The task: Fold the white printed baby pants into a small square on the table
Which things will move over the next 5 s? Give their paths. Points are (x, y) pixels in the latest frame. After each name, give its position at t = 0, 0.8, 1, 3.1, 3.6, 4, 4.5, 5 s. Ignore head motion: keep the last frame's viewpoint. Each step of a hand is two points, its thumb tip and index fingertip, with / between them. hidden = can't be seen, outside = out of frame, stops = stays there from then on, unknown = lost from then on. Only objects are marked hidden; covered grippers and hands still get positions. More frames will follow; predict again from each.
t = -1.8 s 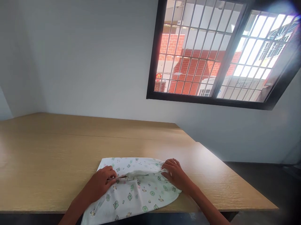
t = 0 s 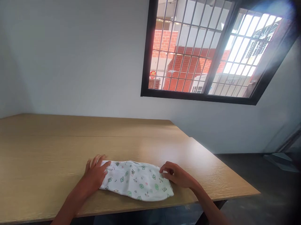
white printed baby pants: (136, 181) (126, 185) (127, 186) (129, 211) (144, 181) (143, 163) (141, 149) (136, 168)
left hand: (106, 169)/(111, 162) (149, 198)/(150, 202) (148, 195)/(151, 197) unknown
right hand: (164, 173)/(161, 174) (175, 214)/(161, 213) (170, 212)/(161, 214) (141, 198)/(137, 180) (145, 100)/(148, 96) (141, 79)/(144, 75) (159, 80)/(161, 75) (169, 157)/(168, 158)

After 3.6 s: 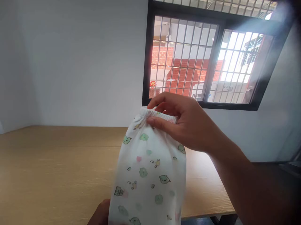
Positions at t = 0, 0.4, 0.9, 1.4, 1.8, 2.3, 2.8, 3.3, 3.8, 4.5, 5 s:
white printed baby pants: (148, 181) (146, 167) (144, 158) (140, 179) (139, 180) (140, 180) (140, 177) (139, 177) (143, 177) (142, 179) (136, 185)
right hand: (146, 117)/(148, 113) (142, 102)/(145, 98) (157, 97)/(159, 92) (172, 167)/(172, 168) (140, 168)/(137, 167) (149, 176)/(151, 165) (149, 173)/(155, 163) (161, 171)/(165, 163) (169, 168)/(171, 166) (142, 148)/(144, 145) (126, 164)/(128, 164)

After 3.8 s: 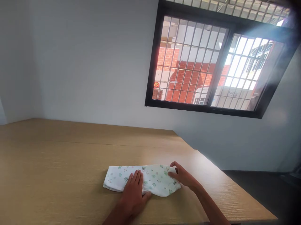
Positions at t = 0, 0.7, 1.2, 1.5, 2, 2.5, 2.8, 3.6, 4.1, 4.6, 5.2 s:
white printed baby pants: (142, 179) (142, 182) (136, 186) (137, 185) (136, 184) (134, 185) (137, 185) (131, 190) (131, 193) (129, 189) (130, 188)
left hand: (150, 192)/(142, 173) (141, 189)/(138, 174) (122, 169)/(123, 172) (125, 170)/(120, 161) (143, 184)/(148, 173) (141, 190)/(143, 175) (133, 188)/(136, 175) (128, 208)/(136, 187) (126, 205)/(125, 185) (129, 201)/(129, 181) (131, 200)/(130, 179)
right hand: (170, 172)/(172, 170) (144, 149)/(146, 147) (126, 165)/(128, 164) (142, 170)/(144, 171) (139, 167)/(137, 162) (133, 180)/(134, 169) (138, 183)/(143, 170) (130, 218)/(131, 201) (136, 197)/(140, 178) (134, 197)/(133, 177) (132, 201)/(133, 179)

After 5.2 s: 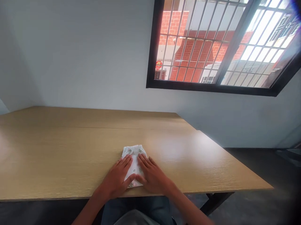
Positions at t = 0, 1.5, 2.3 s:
white printed baby pants: (135, 166) (135, 174) (135, 174)
left hand: (136, 175)/(135, 158) (124, 171)/(120, 163) (134, 189)/(142, 174)
right hand: (137, 176)/(137, 158) (148, 167)/(147, 163) (124, 202)/(126, 175)

